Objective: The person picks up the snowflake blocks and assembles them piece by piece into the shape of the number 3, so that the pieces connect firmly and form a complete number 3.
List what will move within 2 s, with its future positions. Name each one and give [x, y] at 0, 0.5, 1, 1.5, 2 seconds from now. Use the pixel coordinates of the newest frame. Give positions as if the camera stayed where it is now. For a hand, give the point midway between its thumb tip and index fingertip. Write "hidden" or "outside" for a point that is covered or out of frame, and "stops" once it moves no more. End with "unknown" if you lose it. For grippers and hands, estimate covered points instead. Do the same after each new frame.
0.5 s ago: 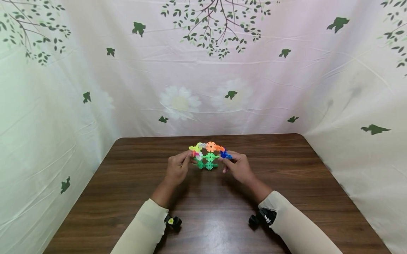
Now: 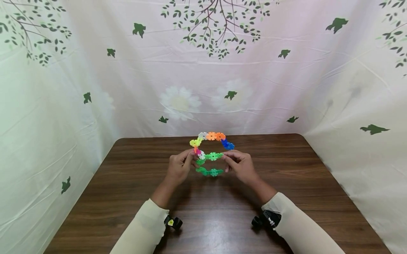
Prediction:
multicolored snowflake block assembly shaped like a 3: [211, 157] [213, 158] [212, 160] [212, 163] [214, 165]
left hand: [199, 154] [206, 161] [204, 160] [203, 163] [207, 168]

